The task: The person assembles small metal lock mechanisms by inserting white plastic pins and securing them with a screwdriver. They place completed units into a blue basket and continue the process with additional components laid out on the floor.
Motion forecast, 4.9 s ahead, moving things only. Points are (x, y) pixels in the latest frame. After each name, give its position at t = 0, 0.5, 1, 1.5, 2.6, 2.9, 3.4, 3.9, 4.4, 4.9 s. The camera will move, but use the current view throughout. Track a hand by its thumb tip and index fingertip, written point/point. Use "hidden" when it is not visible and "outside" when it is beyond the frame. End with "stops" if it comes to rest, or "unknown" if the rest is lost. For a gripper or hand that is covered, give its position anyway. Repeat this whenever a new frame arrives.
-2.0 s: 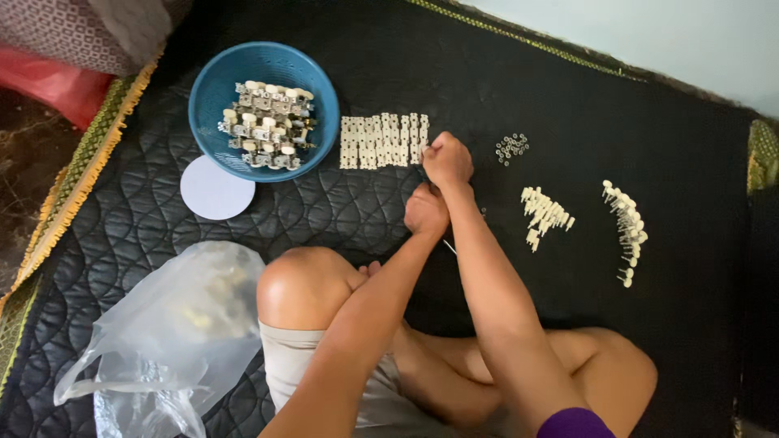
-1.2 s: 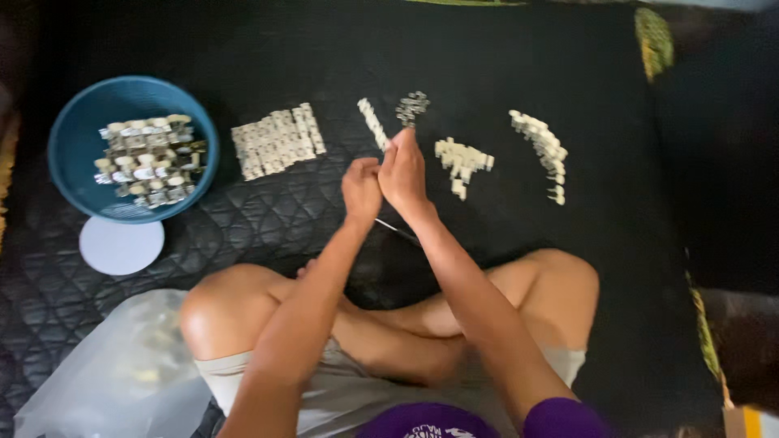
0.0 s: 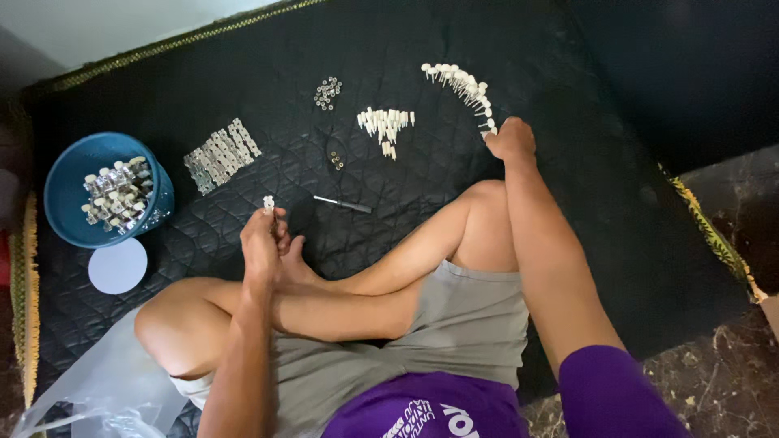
perforated metal tuner plate: (269, 207) (278, 201) (285, 204) (294, 204) (319, 194) (320, 194) (314, 203) stops
tuning key with white knob: (489, 133) (497, 139) (487, 131) (483, 140) (329, 184) (328, 195) (324, 199) (321, 203) stops
left hand: (269, 213)/(281, 214) (284, 211)/(290, 204) (294, 215)/(295, 201) (296, 210)/(305, 208) (319, 200)/(329, 199) (320, 202)/(329, 205) (311, 202)/(327, 220) (302, 206)/(318, 223) stops
right hand: (488, 135)/(501, 133) (493, 140)/(501, 130) (489, 135)/(494, 130) (486, 144)/(487, 140) (333, 186)/(326, 180) (329, 194)/(321, 192) (325, 205)/(317, 206) (322, 208)/(313, 209) (321, 213)/(318, 203) (323, 202)/(330, 218)

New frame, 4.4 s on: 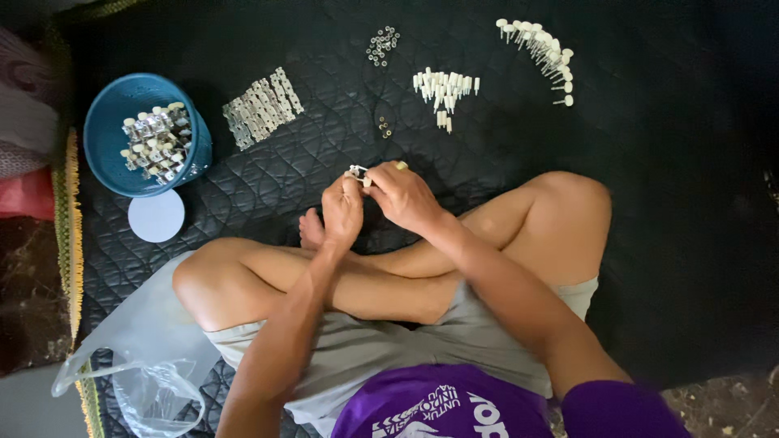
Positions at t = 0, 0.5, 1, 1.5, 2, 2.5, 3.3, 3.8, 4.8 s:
perforated metal tuner plate: (355, 174) (358, 174) (366, 172) (373, 174) (373, 174) (375, 175) (376, 200) (380, 203) (366, 160)
tuning key with white knob: (364, 181) (367, 179) (378, 174) (385, 176) (384, 175) (386, 180) (389, 187) (393, 189) (378, 161)
white plastic tuner post: hidden hidden hidden hidden (393, 151) (381, 165) hidden hidden hidden
left hand: (348, 175)/(361, 193) (350, 174)/(364, 194) (372, 172)/(378, 177) (375, 180)/(384, 173) (373, 175)/(380, 176) (374, 179)/(374, 176) (378, 190)/(385, 182) (384, 194)/(393, 188) (365, 170)/(376, 157)
right hand: (368, 189)/(366, 179) (370, 176)/(376, 195) (452, 129)/(457, 118) (449, 130)/(453, 117) (391, 155)/(389, 142) (373, 168)/(369, 157) (382, 183)/(376, 172) (384, 188)/(379, 180) (390, 65)/(391, 61)

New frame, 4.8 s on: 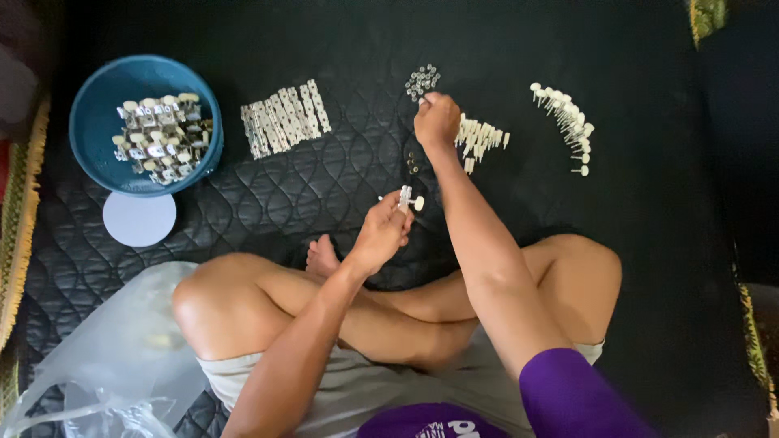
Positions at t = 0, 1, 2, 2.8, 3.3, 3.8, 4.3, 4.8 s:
perforated metal tuner plate: (404, 200) (406, 204) (401, 210) (405, 213) (406, 215) (406, 216) (403, 214) (399, 212)
tuning key with white knob: (416, 203) (416, 211) (414, 217) (416, 218) (417, 220) (418, 222) (415, 216) (412, 209)
black-handled screwdriver: (383, 197) (383, 197) (383, 197) (383, 197) (383, 197) (383, 197) (383, 197) (415, 219)
left hand: (403, 211)/(414, 197) (401, 215)/(404, 197) (403, 217)/(406, 202) (403, 219)/(412, 215) (404, 221)/(413, 216) (404, 223)/(413, 219) (400, 227)/(411, 220) (400, 220)/(411, 213)
right hand: (424, 100)/(425, 96) (426, 207)/(422, 200) (415, 208)/(411, 204) (415, 208)/(413, 204) (414, 213)/(411, 206) (414, 213)/(409, 205) (425, 195)/(420, 189) (421, 229)/(423, 216)

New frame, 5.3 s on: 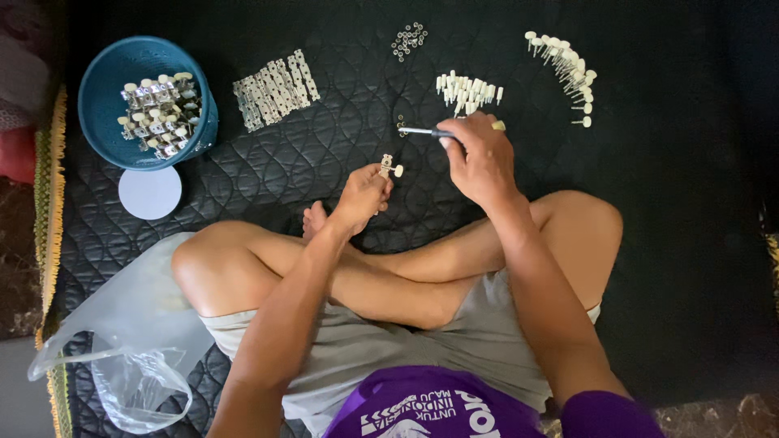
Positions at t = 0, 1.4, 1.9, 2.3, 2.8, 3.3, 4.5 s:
perforated metal tuner plate: (386, 168) (387, 170) (381, 165) (369, 155) (363, 150) stops
white plastic tuner post: hidden hidden (374, 161) (358, 147) (353, 143) stops
small metal gear: (386, 164) (389, 167) (382, 163) (371, 154) (365, 149) stops
black-handled screwdriver: (431, 131) (409, 157) (399, 157) (392, 162) (391, 167) (399, 165) (400, 163)
left hand: (382, 183)/(396, 177) (383, 180)/(393, 174) (376, 174)/(374, 160) (364, 166)/(348, 143) (360, 162)/(338, 138) stops
right hand: (448, 140)/(438, 127) (430, 163)/(421, 158) (421, 172)/(413, 166) (407, 168)/(407, 162) (401, 180)/(409, 164) (407, 172)/(406, 163) (412, 165)/(405, 168)

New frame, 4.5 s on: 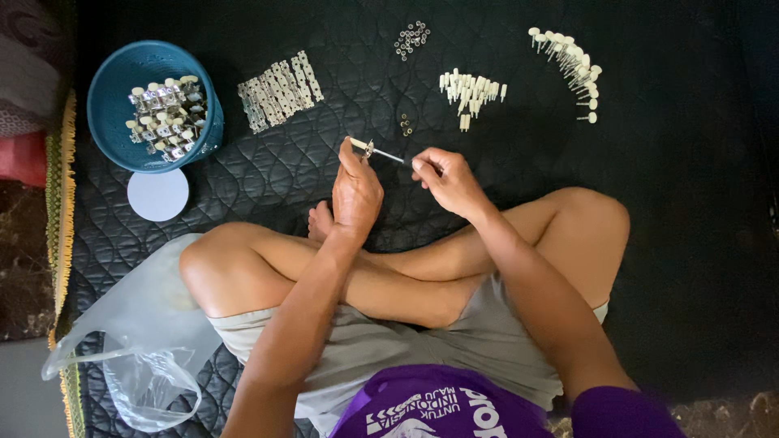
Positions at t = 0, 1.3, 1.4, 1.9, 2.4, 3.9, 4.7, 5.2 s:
black-handled screwdriver: (405, 162) (406, 161) (406, 162) (406, 163) (407, 166) (407, 166) (405, 159) (423, 183)
left hand: (365, 164)/(345, 141) (362, 163)/(345, 139) (363, 164)/(345, 139) (366, 164)/(345, 139) (367, 165)/(348, 141) (368, 163)/(354, 136) (361, 161)/(353, 141) (372, 160)/(371, 139)
right hand: (417, 165)/(410, 167) (412, 172)/(414, 158) (412, 166)/(410, 160) (412, 166)/(409, 167) (414, 169)/(409, 170) (406, 172)/(410, 165) (408, 165)/(405, 158) (422, 189)/(423, 177)

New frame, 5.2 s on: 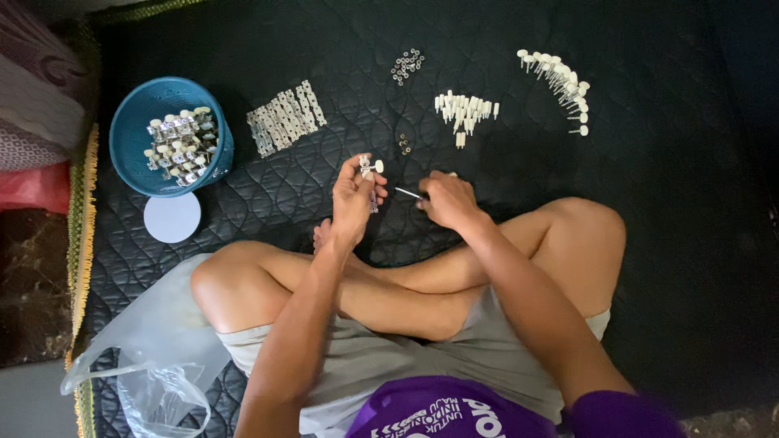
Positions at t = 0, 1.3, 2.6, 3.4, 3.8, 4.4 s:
perforated metal tuner plate: (369, 181) (386, 196) (379, 161) (385, 164) (383, 166) (376, 168)
tuning key with white knob: (377, 167) (397, 180) (392, 154) (399, 160) (397, 161) (390, 165)
small metal gear: (365, 164) (385, 177) (379, 152) (385, 156) (384, 157) (377, 159)
tuning key with white knob: (581, 130) (581, 130) (467, 147) (389, 179) (387, 180) (381, 183)
left hand: (371, 176)/(369, 157) (389, 187)/(391, 171) (387, 179)/(388, 167) (388, 190)/(394, 171) (388, 192)/(394, 170) (371, 179)/(386, 175)
right hand: (420, 203)/(421, 192) (449, 146)/(451, 128) (472, 149)/(473, 145) (391, 183)/(387, 174) (391, 182)/(385, 172) (388, 182)/(375, 179)

